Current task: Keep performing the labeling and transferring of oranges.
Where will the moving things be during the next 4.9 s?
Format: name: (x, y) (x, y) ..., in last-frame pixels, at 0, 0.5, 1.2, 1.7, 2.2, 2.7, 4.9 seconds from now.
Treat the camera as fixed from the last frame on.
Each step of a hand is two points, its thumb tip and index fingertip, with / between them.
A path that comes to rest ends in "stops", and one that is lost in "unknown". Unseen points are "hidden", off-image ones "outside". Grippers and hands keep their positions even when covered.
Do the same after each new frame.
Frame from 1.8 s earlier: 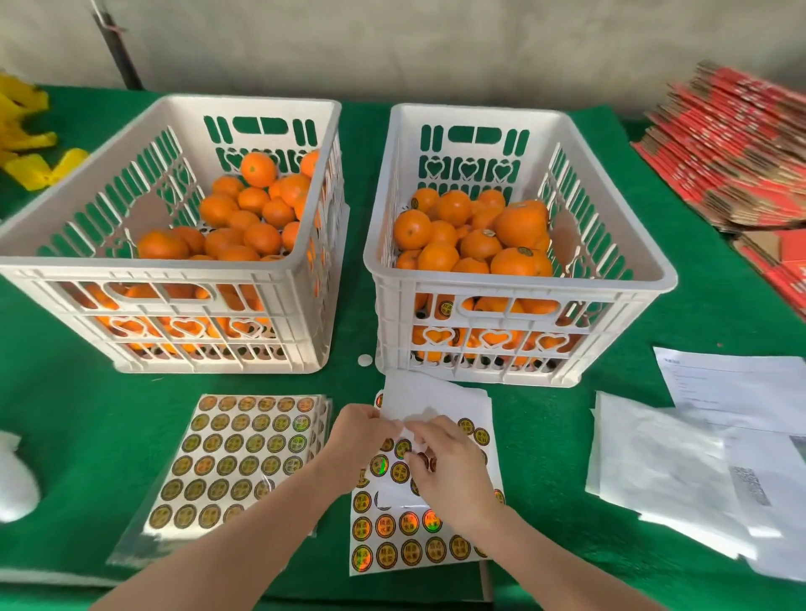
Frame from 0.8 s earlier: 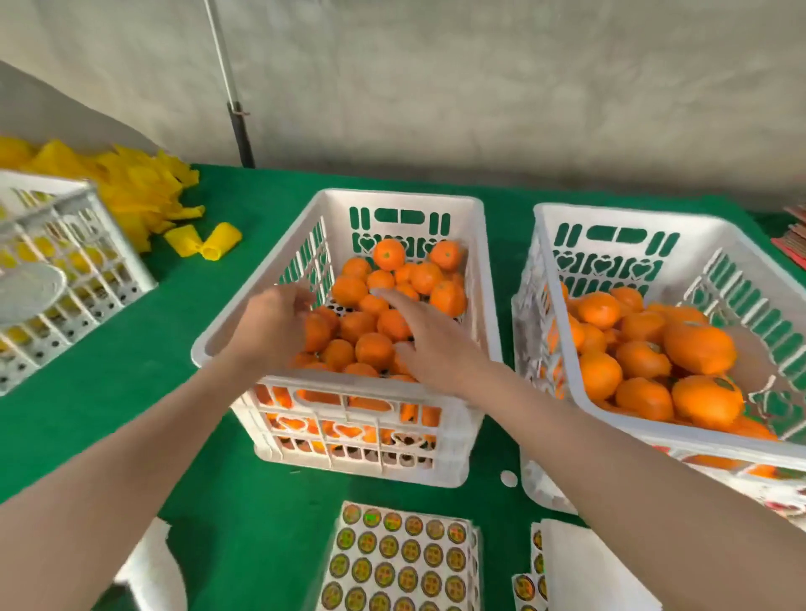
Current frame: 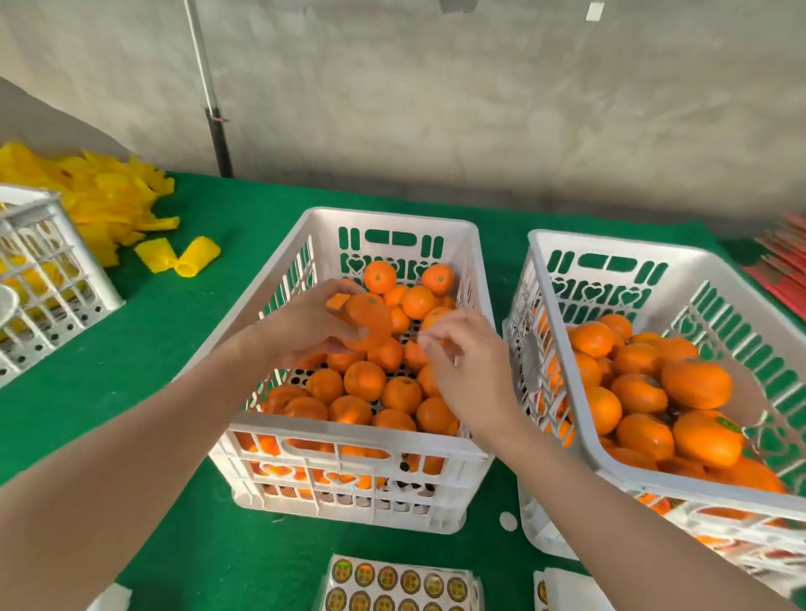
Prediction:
orange: (364, 321) (438, 354) (506, 379) (649, 310) (558, 326) hidden hidden
round holographic sticker: hidden (478, 377) (569, 400) hidden hidden hidden hidden
left hand: (366, 339)/(368, 295) (452, 361)/(449, 334) (543, 393)/(536, 353) (638, 394)/(644, 375) (637, 418)/(637, 413) (607, 356)/(605, 347) (377, 315)/(359, 294)
right hand: (423, 338)/(418, 340) (483, 369)/(474, 337) (567, 395)/(574, 350) (645, 333)/(693, 264) (562, 333)/(588, 291) (569, 287)/(562, 263) (423, 310)/(426, 311)

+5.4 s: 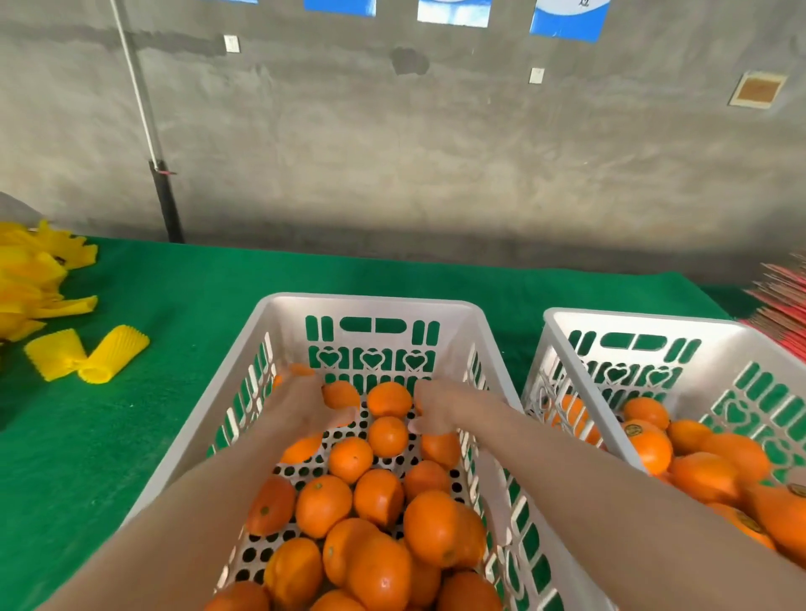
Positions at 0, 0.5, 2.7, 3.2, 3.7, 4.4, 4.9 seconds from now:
orange: hidden hidden hidden hidden (412, 587) outside outside
orange: hidden hidden (461, 501) (479, 576) outside hidden hidden
right hand: (410, 423)/(435, 424) (370, 404)/(418, 388) (415, 489)/(416, 463) (445, 522)/(456, 491) (460, 502)/(430, 466) unknown

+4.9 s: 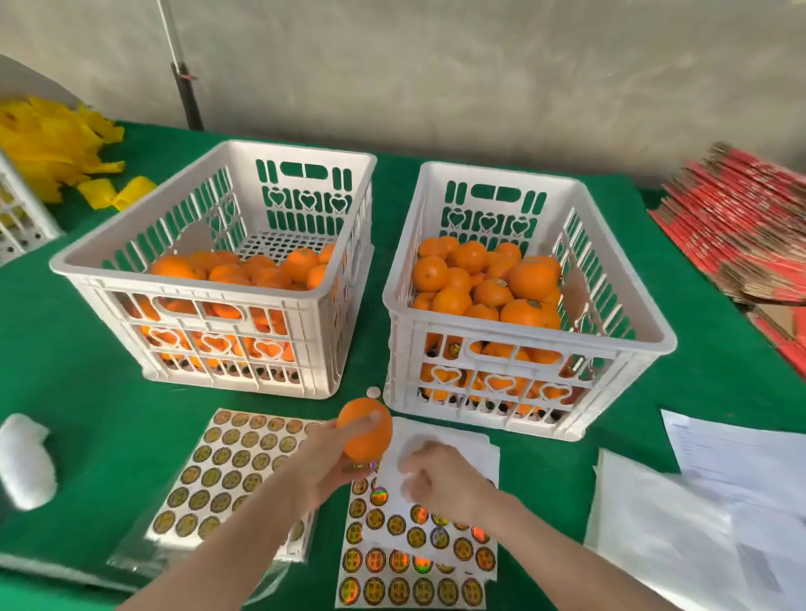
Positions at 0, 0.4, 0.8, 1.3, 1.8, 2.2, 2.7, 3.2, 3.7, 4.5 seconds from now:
orange: (364, 430) (358, 437) (367, 436) (366, 440) (358, 427) (368, 394) (371, 376) (458, 247) (478, 263) (467, 268)
partly used sticker sheet: (431, 498) (426, 482) (432, 478) (430, 473) (423, 477) stops
round holographic sticker: hidden hidden hidden (379, 476) (391, 451) (392, 400) (382, 386) (483, 249) hidden hidden
left hand: (384, 421)/(370, 419) (366, 419)/(359, 427) (379, 420)/(357, 425) (376, 425)/(369, 430) (375, 426)/(366, 413) (364, 390)/(391, 366) (376, 365)/(395, 346) (428, 219)/(449, 236) (425, 267)/(439, 267) (381, 452)/(369, 462)
right hand: (410, 478)/(408, 475) (378, 479)/(377, 464) (373, 478)/(375, 463) (375, 494)/(375, 480) (402, 453)/(393, 457) (393, 384)/(393, 398) (376, 376)/(390, 377) (416, 279)/(459, 200) (466, 277)/(495, 234) (421, 473)/(416, 446)

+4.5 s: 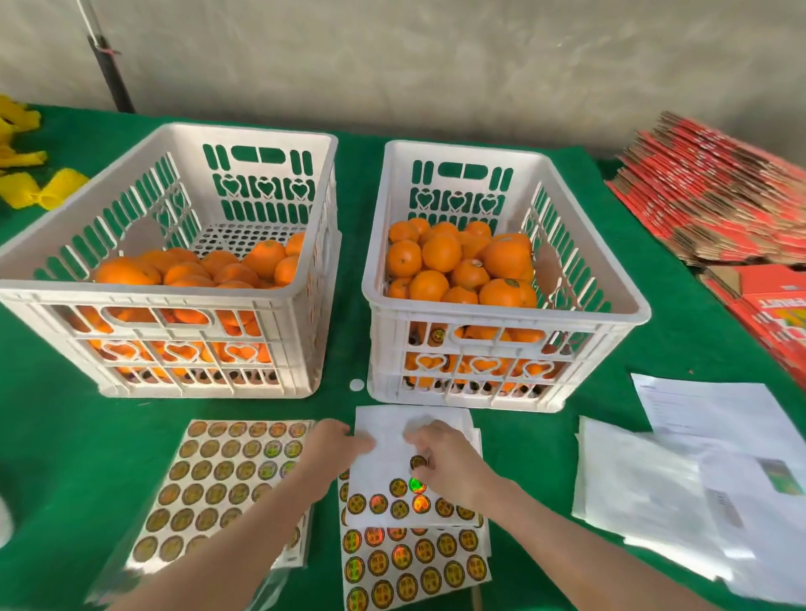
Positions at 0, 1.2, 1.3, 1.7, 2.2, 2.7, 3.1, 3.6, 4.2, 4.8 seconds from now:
orange: hidden hidden hidden (248, 250) (245, 223) (317, 240) (388, 281) (411, 289) (491, 196) (490, 213)
partly used sticker sheet: (413, 466) (418, 448) stops
round holographic sticker: hidden hidden hidden hidden hidden (351, 232) (401, 288) (425, 295) (494, 185) hidden
left hand: (371, 445)/(360, 456) (304, 349)/(306, 340) (236, 294)/(236, 280) (240, 288)/(226, 281) (243, 241)/(235, 198) (328, 253)/(329, 195) (375, 245)/(397, 235) (403, 261)/(422, 242) (448, 286)/(441, 275) (428, 239)/(434, 234)
right hand: (414, 461)/(405, 434) (286, 270)/(279, 256) (260, 222)/(241, 184) (259, 252)/(222, 193) (282, 213)/(284, 173) (351, 224)/(352, 240) (404, 283)/(408, 290) (415, 292)/(437, 232) (484, 203)/(502, 176) (440, 176)/(447, 149)

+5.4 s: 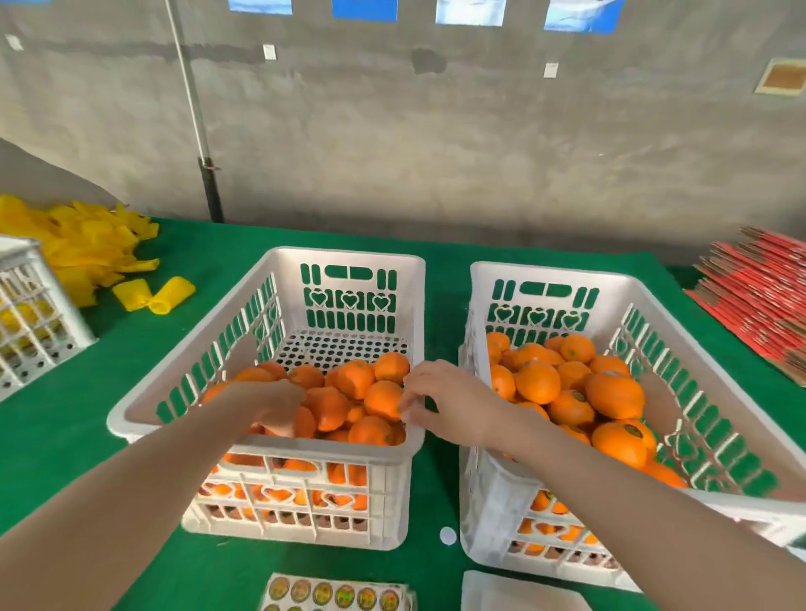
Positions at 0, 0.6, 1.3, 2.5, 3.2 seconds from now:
large orange: (289, 421) (420, 464) outside (473, 608) (488, 537)
partly used sticker sheet: (523, 596) (523, 596) outside outside outside
round holographic sticker: hidden hidden hidden outside (538, 577)
left hand: (285, 404)/(286, 399) (426, 493)/(437, 417) outside/(465, 599) outside/(479, 562) (521, 536)/(494, 514)
right hand: (398, 411)/(404, 409) (498, 539)/(484, 536) outside/(499, 606) outside (530, 559)/(543, 583)

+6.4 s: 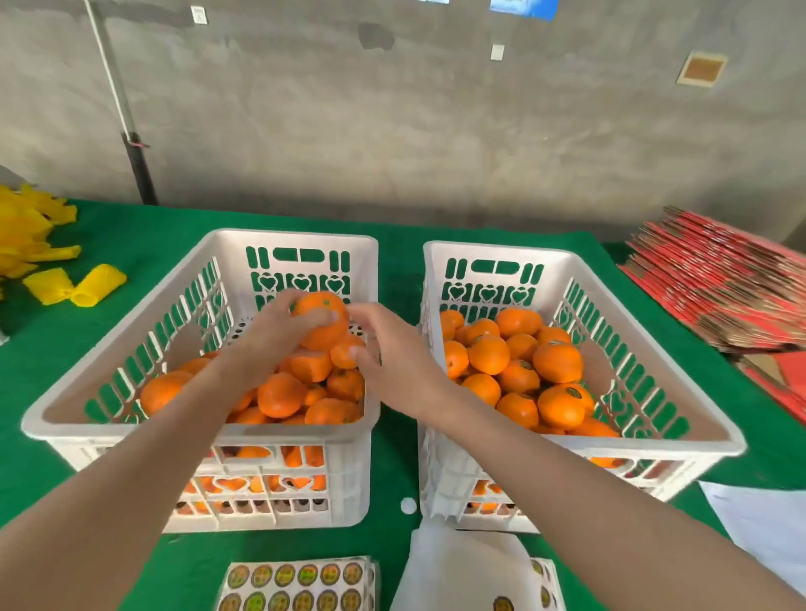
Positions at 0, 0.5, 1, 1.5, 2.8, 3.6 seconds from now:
orange: (319, 320) (442, 532) (420, 564) (442, 565) (434, 551) (469, 518)
partly used sticker sheet: (469, 574) (469, 574) outside outside outside outside
left hand: (344, 311)/(328, 300) (503, 570)/(450, 512) (453, 563)/(408, 549) (467, 553)/(451, 548) (470, 601)/(440, 520) (530, 593)/(472, 475)
right hand: (351, 343)/(340, 306) (528, 576)/(523, 599) (511, 597)/(488, 592) outside/(468, 610) (489, 532)/(491, 543) (489, 513)/(497, 528)

